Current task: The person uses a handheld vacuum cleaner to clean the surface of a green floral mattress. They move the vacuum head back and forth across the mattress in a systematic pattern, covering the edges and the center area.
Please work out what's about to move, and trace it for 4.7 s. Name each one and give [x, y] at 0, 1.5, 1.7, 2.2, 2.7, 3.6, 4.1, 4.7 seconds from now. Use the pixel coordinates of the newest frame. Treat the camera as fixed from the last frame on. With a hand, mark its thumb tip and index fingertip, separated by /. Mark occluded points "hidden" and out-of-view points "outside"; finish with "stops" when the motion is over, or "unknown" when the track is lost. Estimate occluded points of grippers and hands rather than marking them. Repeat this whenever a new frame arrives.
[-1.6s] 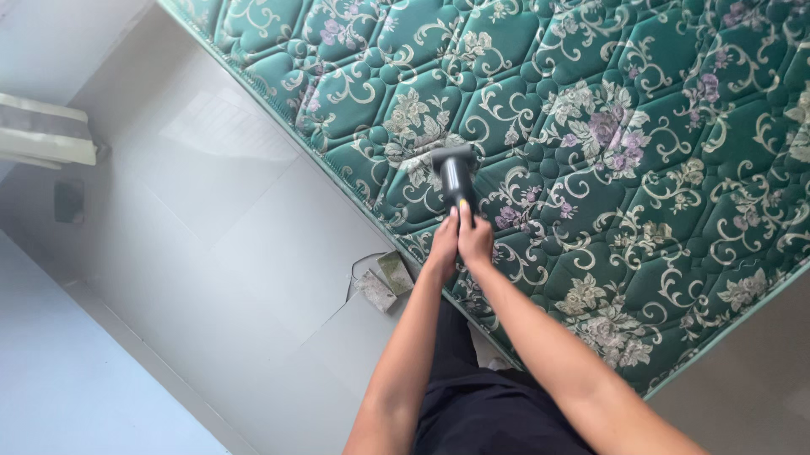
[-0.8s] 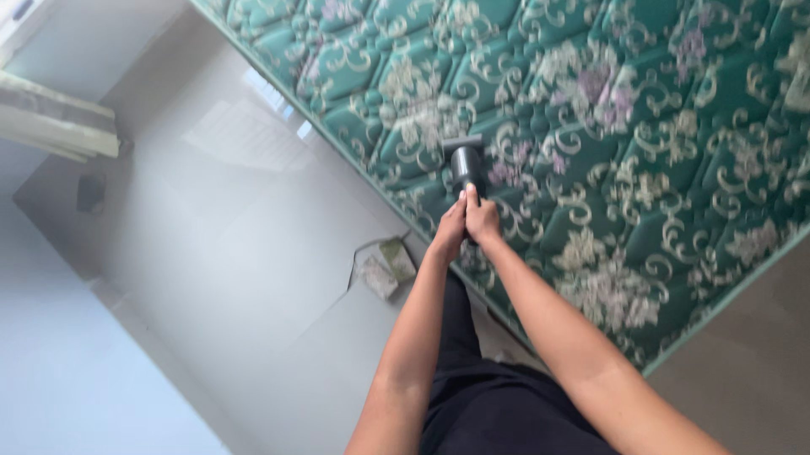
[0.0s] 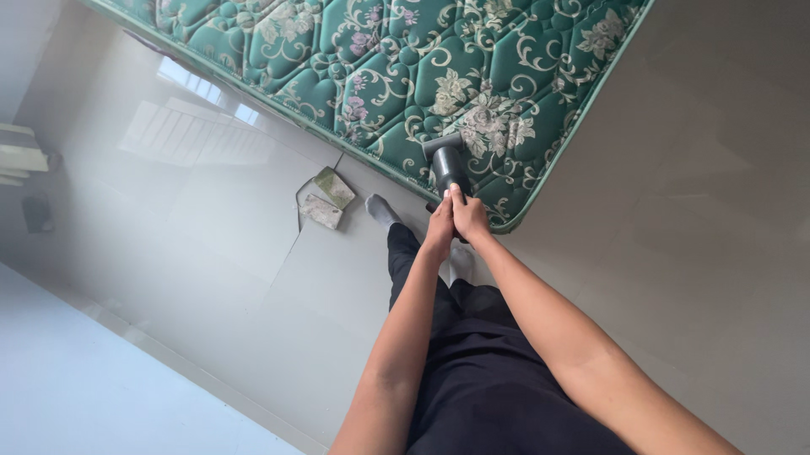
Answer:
black handheld vacuum cleaner: [451, 173] outside outside [401, 115] [398, 160] [293, 6] [405, 46] [520, 173]
left hand: [447, 193]/[465, 201] outside outside/[376, 8] [404, 137]/[420, 155] [403, 183]/[420, 197] [302, 26]/[323, 39] [404, 66]/[415, 91] [511, 196]/[514, 216]
right hand: [454, 185]/[453, 204] outside outside/[372, 10] [412, 127]/[414, 155] [408, 170]/[413, 189] [300, 11]/[312, 41] [408, 57]/[409, 88] [524, 194]/[506, 214]

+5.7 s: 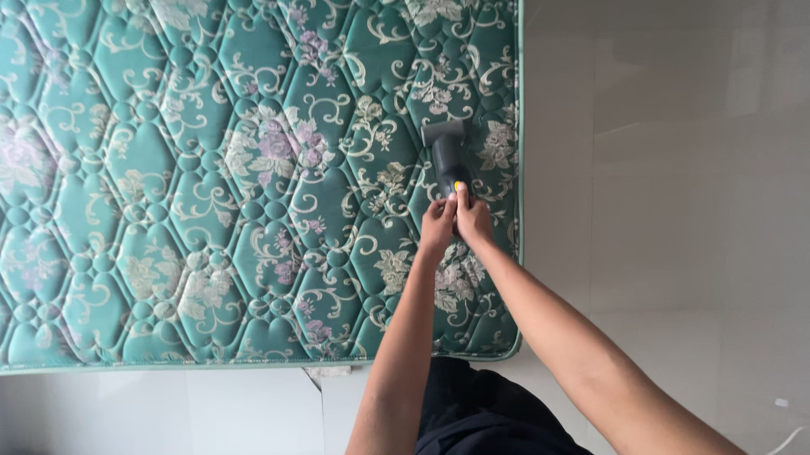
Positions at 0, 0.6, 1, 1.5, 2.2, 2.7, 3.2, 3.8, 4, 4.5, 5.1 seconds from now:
black handheld vacuum cleaner: [451, 166] [501, 288] [517, 366] [515, 299] [511, 190] [513, 323] [506, 388] [479, 270] [488, 250] [501, 184] [529, 111]
left hand: [451, 198]/[455, 203] [502, 320]/[507, 313] [514, 396]/[516, 390] [518, 331]/[517, 322] [517, 222]/[521, 222] [516, 350]/[521, 347] [509, 414]/[513, 406] [481, 300]/[489, 298] [492, 278]/[497, 275] [506, 214]/[515, 213] [535, 138]/[543, 137]
right hand: [461, 187]/[457, 210] [511, 308]/[502, 319] [527, 390]/[512, 389] [529, 321]/[511, 336] [526, 207]/[513, 237] [527, 340]/[514, 363] [520, 407]/[508, 426] [491, 293]/[482, 308] [506, 274]/[490, 286] [515, 206]/[507, 223] [554, 126]/[540, 143]

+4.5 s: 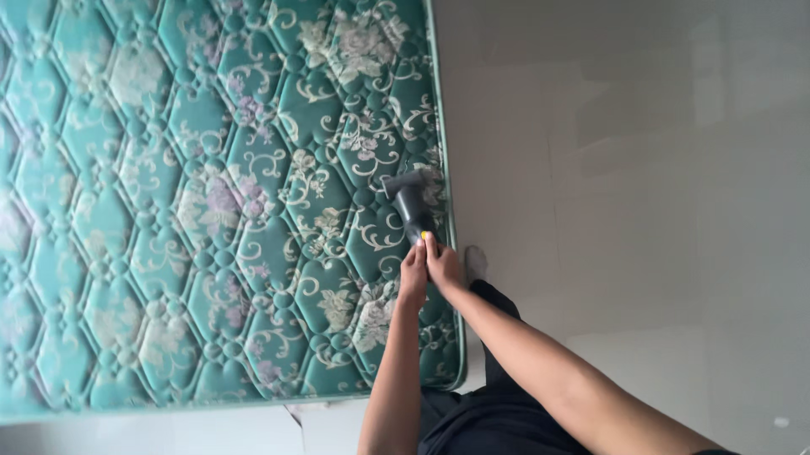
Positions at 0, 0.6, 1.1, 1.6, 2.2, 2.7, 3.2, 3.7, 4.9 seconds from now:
black handheld vacuum cleaner: [415, 216] [433, 149] [427, 51] outside outside outside outside outside outside
left hand: [419, 244]/[432, 242] [440, 172]/[451, 170] [432, 70]/[446, 77] outside/[423, 13] outside outside outside outside outside
right hand: [428, 236]/[428, 252] [451, 161]/[448, 176] [444, 60]/[441, 89] outside/[416, 11] outside outside outside outside outside

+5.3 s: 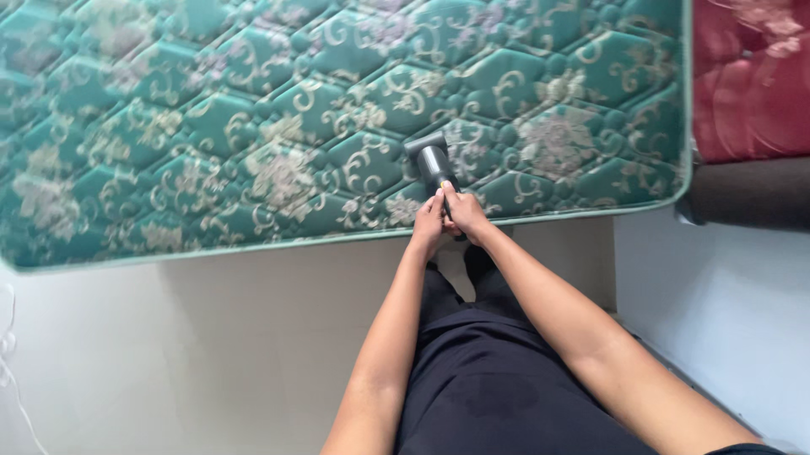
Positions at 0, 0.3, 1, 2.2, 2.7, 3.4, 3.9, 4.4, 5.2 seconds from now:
black handheld vacuum cleaner: [437, 172] [390, 181] [418, 188] [440, 198] [427, 219] [361, 214] [314, 199] [285, 211] [174, 207]
left hand: [439, 191]/[453, 203] [395, 212]/[405, 208] [433, 196]/[453, 190] [452, 204]/[463, 197] [444, 225]/[451, 218] [374, 224]/[389, 216] [325, 221]/[340, 216] [291, 237]/[310, 225] [183, 212]/[214, 205]
right hand: [446, 182]/[442, 212] [397, 190]/[398, 215] [435, 183]/[440, 207] [453, 196]/[465, 208] [443, 220]/[457, 229] [372, 217]/[389, 225] [321, 216]/[338, 228] [286, 222]/[309, 238] [179, 201]/[206, 223]

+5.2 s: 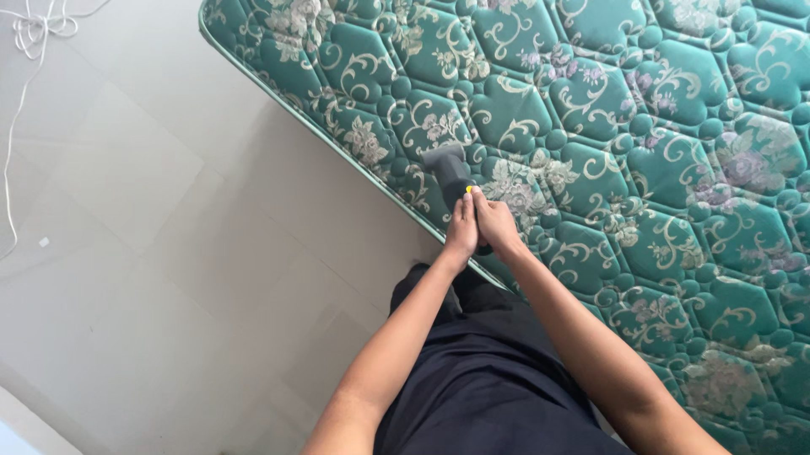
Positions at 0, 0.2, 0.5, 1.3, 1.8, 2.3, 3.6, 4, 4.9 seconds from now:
black handheld vacuum cleaner: [457, 182] [450, 178] [373, 122] [274, 78] [212, 31] outside outside outside outside
left hand: [466, 197]/[479, 205] [457, 192]/[468, 193] [378, 143]/[392, 147] [276, 98]/[298, 102] [217, 50]/[244, 58] outside outside outside outside
right hand: [478, 190]/[468, 219] [466, 189]/[460, 217] [386, 136]/[383, 160] [284, 94]/[296, 122] [221, 44]/[231, 76] outside outside outside outside

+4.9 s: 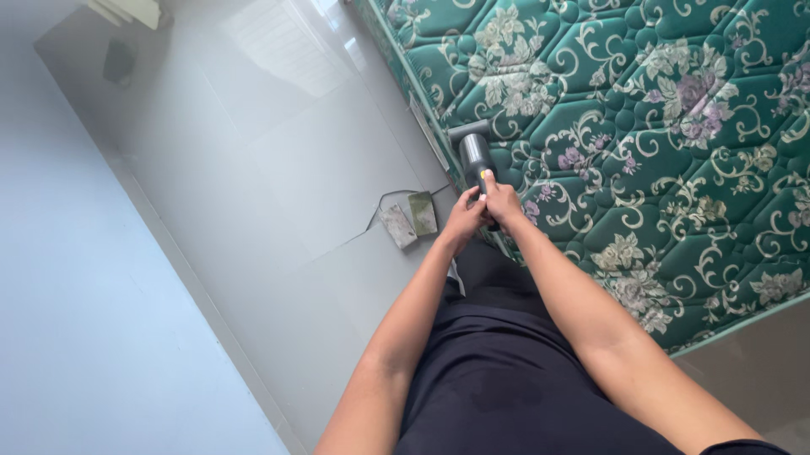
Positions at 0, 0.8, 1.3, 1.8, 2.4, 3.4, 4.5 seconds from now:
black handheld vacuum cleaner: [477, 162] [450, 77] [409, 16] [479, 47] [557, 6] outside [615, 14]
left hand: [484, 199]/[483, 190] [459, 110]/[465, 113] [409, 38]/[420, 53] [465, 69]/[467, 88] [536, 5]/[530, 30] outside [596, 14]/[589, 43]
right hand: [489, 173]/[482, 196] [465, 89]/[460, 124] [415, 24]/[409, 60] [478, 66]/[458, 82] [545, 11]/[516, 33] outside [609, 18]/[569, 44]

